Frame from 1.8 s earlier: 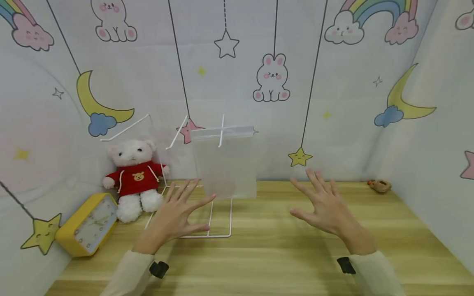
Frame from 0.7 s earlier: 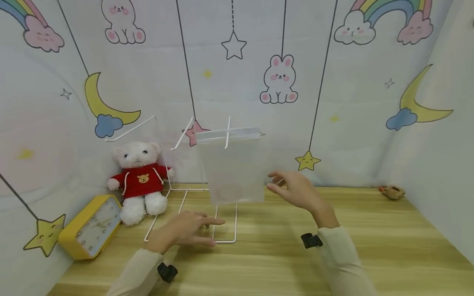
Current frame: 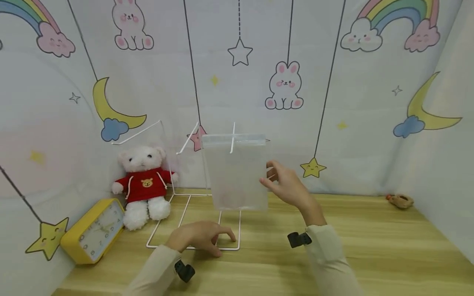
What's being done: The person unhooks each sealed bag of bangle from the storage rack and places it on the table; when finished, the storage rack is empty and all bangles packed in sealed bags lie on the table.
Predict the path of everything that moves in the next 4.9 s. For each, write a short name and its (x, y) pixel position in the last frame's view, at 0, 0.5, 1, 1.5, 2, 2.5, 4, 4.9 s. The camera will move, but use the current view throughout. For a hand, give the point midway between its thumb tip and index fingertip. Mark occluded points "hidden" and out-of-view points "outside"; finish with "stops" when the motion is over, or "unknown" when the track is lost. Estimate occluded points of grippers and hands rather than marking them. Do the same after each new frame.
sealed bag with pink bangle: (236, 173) (242, 172) (240, 171) (248, 168) (261, 166) (268, 166) (300, 148) (306, 142)
right hand: (258, 173) (261, 177) (260, 176) (266, 168) (276, 157) (283, 155) (328, 141) (333, 138)

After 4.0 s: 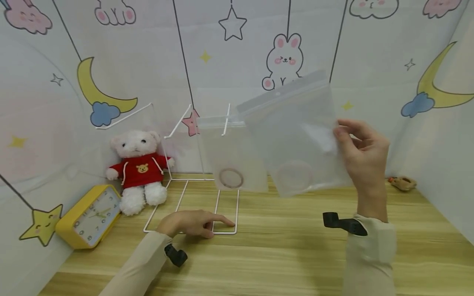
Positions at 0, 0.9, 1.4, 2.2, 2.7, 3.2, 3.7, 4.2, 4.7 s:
sealed bag with pink bangle: (298, 134) (305, 127) (301, 136) (287, 165) (281, 178) (276, 193) (266, 204) (266, 206) (266, 209)
right hand: (330, 126) (336, 122) (318, 128) (287, 143) (284, 159) (281, 169) (276, 185) (278, 193) (281, 194)

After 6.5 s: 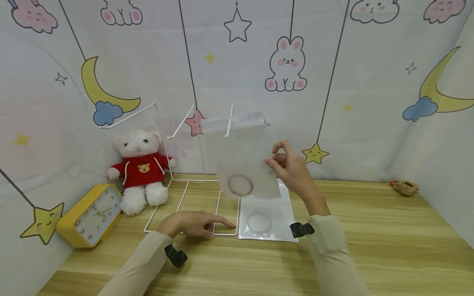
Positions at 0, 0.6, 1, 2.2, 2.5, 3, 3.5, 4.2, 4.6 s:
sealed bag with dark brown bangle: (243, 157) (252, 154) (260, 154) (266, 157) (267, 158) (268, 160) (268, 160) (274, 157) (287, 149)
right hand: (265, 158) (270, 155) (278, 149) (282, 147) (284, 147) (288, 149) (288, 149) (299, 148) (317, 139)

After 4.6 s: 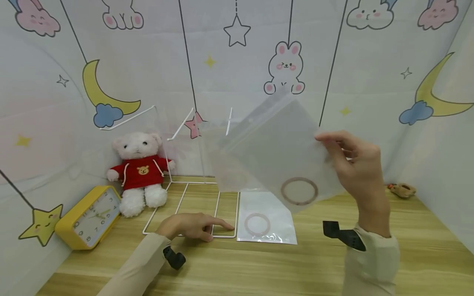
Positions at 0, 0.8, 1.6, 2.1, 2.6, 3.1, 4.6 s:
sealed bag with dark brown bangle: (285, 150) (306, 149) (321, 154) (318, 177) (326, 196) (327, 205) (320, 212)
right hand: (315, 141) (332, 138) (337, 144) (323, 161) (329, 173) (334, 185) (335, 204)

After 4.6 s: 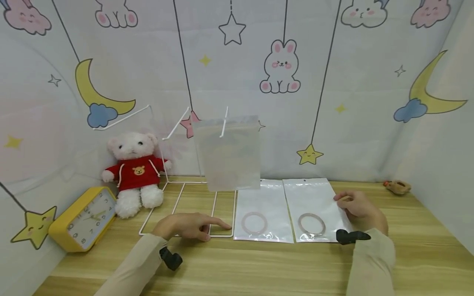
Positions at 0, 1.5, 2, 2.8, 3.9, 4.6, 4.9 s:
sealed bag with pale white bangle: (229, 154) (229, 154) (229, 154) (229, 158) (252, 154) (260, 157) (262, 159)
right hand: (331, 202) (317, 160) (284, 159) (249, 169) (265, 152) (272, 153) (276, 154)

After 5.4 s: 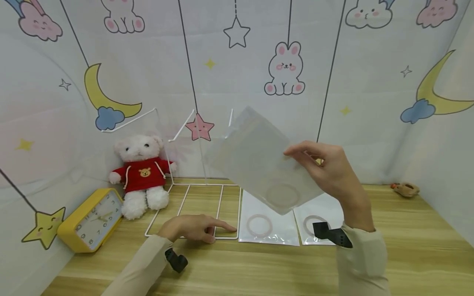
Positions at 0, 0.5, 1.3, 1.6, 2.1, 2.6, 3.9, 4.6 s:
sealed bag with pale white bangle: (267, 161) (270, 156) (302, 137) (318, 139) (353, 157) (365, 175) (382, 210) (376, 211)
right hand: (284, 156) (293, 153) (331, 139) (344, 138) (369, 151) (380, 165) (394, 194) (390, 199)

